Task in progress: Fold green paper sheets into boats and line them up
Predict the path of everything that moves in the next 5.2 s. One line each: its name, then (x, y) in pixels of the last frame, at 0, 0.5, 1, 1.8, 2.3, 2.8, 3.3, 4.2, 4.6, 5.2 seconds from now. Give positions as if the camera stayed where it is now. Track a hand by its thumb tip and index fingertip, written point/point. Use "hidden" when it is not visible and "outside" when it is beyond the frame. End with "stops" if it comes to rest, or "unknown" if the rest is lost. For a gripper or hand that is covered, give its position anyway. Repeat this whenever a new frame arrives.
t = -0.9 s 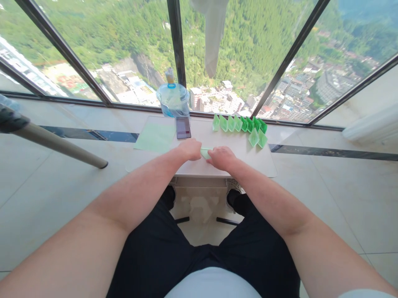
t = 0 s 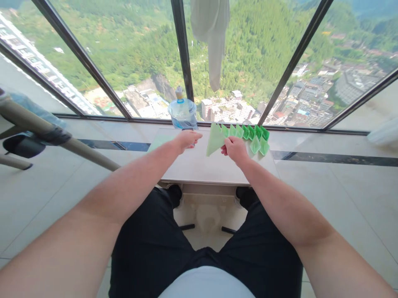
light green folded paper: (215, 140) (206, 149) (212, 158) (209, 163) (209, 163) (209, 164) (209, 164) (212, 164) stops
left hand: (203, 138)/(200, 137) (206, 147)/(204, 149) (206, 157)/(206, 157) (201, 157)/(203, 158) (200, 157)/(202, 158) (199, 159)/(201, 161) (201, 161)/(203, 162) (205, 164)/(205, 164) (210, 169)/(210, 161) (210, 170)/(209, 163)
right hand: (224, 142)/(221, 148) (215, 141)/(215, 135) (218, 152)/(215, 153) (217, 157)/(214, 158) (216, 158)/(215, 159) (215, 160)/(212, 161) (215, 161)/(212, 160) (220, 161)/(219, 163) stops

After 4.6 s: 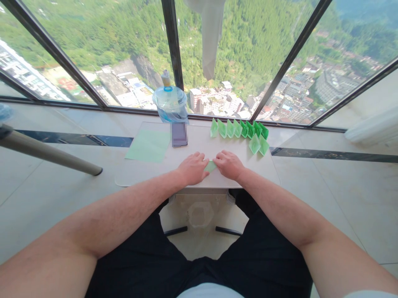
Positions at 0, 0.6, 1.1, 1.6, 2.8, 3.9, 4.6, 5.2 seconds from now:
light green folded paper: (210, 166) (211, 166) (211, 167) (212, 166) (209, 168) (208, 166) (205, 165) (206, 153)
left hand: (208, 173)/(207, 163) (208, 174)/(206, 166) (208, 173)/(208, 162) (208, 174)/(207, 163) (209, 176)/(208, 162) (208, 176)/(204, 159) (211, 174)/(201, 155) (203, 152)/(192, 140)
right hand: (217, 163)/(216, 165) (217, 165)/(217, 166) (221, 167)/(216, 161) (223, 168)/(218, 162) (215, 171)/(212, 166) (224, 164)/(221, 161) (210, 161)/(212, 160) (208, 154)/(213, 157)

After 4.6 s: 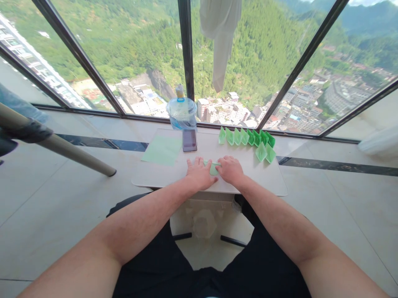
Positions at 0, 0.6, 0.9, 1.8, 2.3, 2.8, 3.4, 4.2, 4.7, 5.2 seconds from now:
light green folded paper: (213, 169) (215, 157) (214, 153) (221, 158) (221, 159) (219, 159) (218, 156) stops
left hand: (218, 177)/(210, 160) (212, 156)/(202, 145) (222, 153)/(217, 151) (221, 155)/(224, 152) (219, 162)/(224, 160) (219, 158)/(223, 156) (217, 156)/(220, 145) (219, 154)/(218, 143) (219, 158)/(221, 145) (218, 151)/(217, 145)
right hand: (218, 166)/(220, 165) (217, 159)/(222, 162) (217, 156)/(222, 161) (222, 156)/(221, 156) (223, 157)/(220, 158) (225, 157)/(219, 150) (226, 155)/(218, 148) (220, 157)/(220, 147) (219, 161)/(220, 144) (217, 163)/(219, 145)

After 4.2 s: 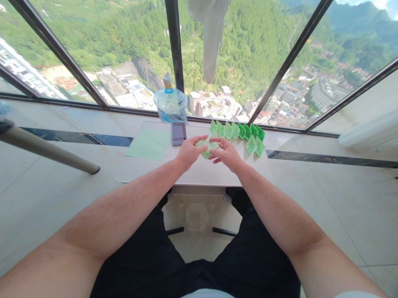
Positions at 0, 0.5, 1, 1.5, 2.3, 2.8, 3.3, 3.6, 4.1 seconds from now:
left hand: (208, 148)/(208, 137) (208, 151)/(211, 139) (207, 145)/(207, 138) (211, 150)/(209, 141) (208, 145)/(204, 139) (207, 145)/(207, 143) (206, 141)/(207, 134) (212, 145)/(205, 146) (207, 147)/(204, 136)
right hand: (209, 151)/(209, 141) (208, 155)/(210, 138) (207, 157)/(209, 139) (207, 156)/(208, 142) (218, 139)/(218, 140) (216, 142)/(216, 143) (217, 140)/(216, 143) (219, 138)/(219, 140) (212, 148)/(213, 145)

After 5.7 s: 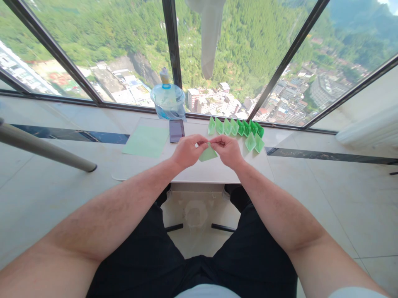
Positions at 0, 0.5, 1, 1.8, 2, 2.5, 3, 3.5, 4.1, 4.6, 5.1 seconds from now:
light green folded paper: (208, 152) (207, 156) (205, 153) (206, 155) (205, 153) (204, 153) (211, 149) (212, 151) (215, 151) (210, 148) (207, 135)
left hand: (207, 144)/(209, 143) (208, 147)/(207, 146) (206, 144)/(204, 144) (208, 144)/(207, 143) (205, 142)/(205, 141) (203, 144)/(201, 143) (206, 145)/(202, 144) (208, 149)/(205, 150) (209, 149)/(205, 151) (205, 146)/(201, 148) (204, 137)/(199, 141)
right hand: (210, 144)/(210, 144) (211, 146)/(212, 145) (208, 147)/(210, 148) (208, 145)/(211, 149) (207, 146)/(211, 150) (209, 148)/(215, 151) (211, 140)/(216, 145) (212, 140)/(216, 145) (216, 137)/(218, 142) (213, 142)/(217, 147) (204, 146)/(208, 149)

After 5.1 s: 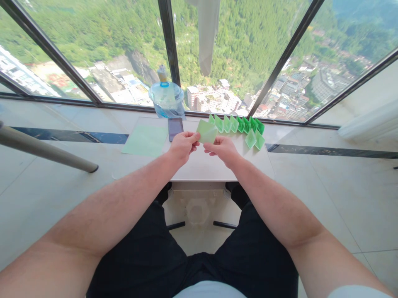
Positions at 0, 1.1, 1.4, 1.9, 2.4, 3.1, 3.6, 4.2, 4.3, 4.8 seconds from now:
light green folded paper: (206, 132) (203, 128) (204, 128) (201, 128) (204, 128) (206, 135) (202, 139) (203, 141) stops
left hand: (203, 134)/(198, 138) (206, 134)/(200, 139) (207, 135)/(202, 140) (206, 135)/(199, 141) (207, 136)/(201, 141) (213, 139)/(209, 137) (211, 139)/(204, 142) (213, 142)/(208, 142) (214, 142)/(208, 142) (216, 143)/(205, 143)
right hand: (203, 143)/(208, 146) (211, 136)/(214, 135) (214, 134)/(213, 134) (218, 129)/(217, 132) (214, 130)/(214, 136) (212, 132)/(214, 139) (210, 136)/(211, 136) (211, 137)/(212, 138) (210, 137)/(211, 136) (211, 134)/(211, 136)

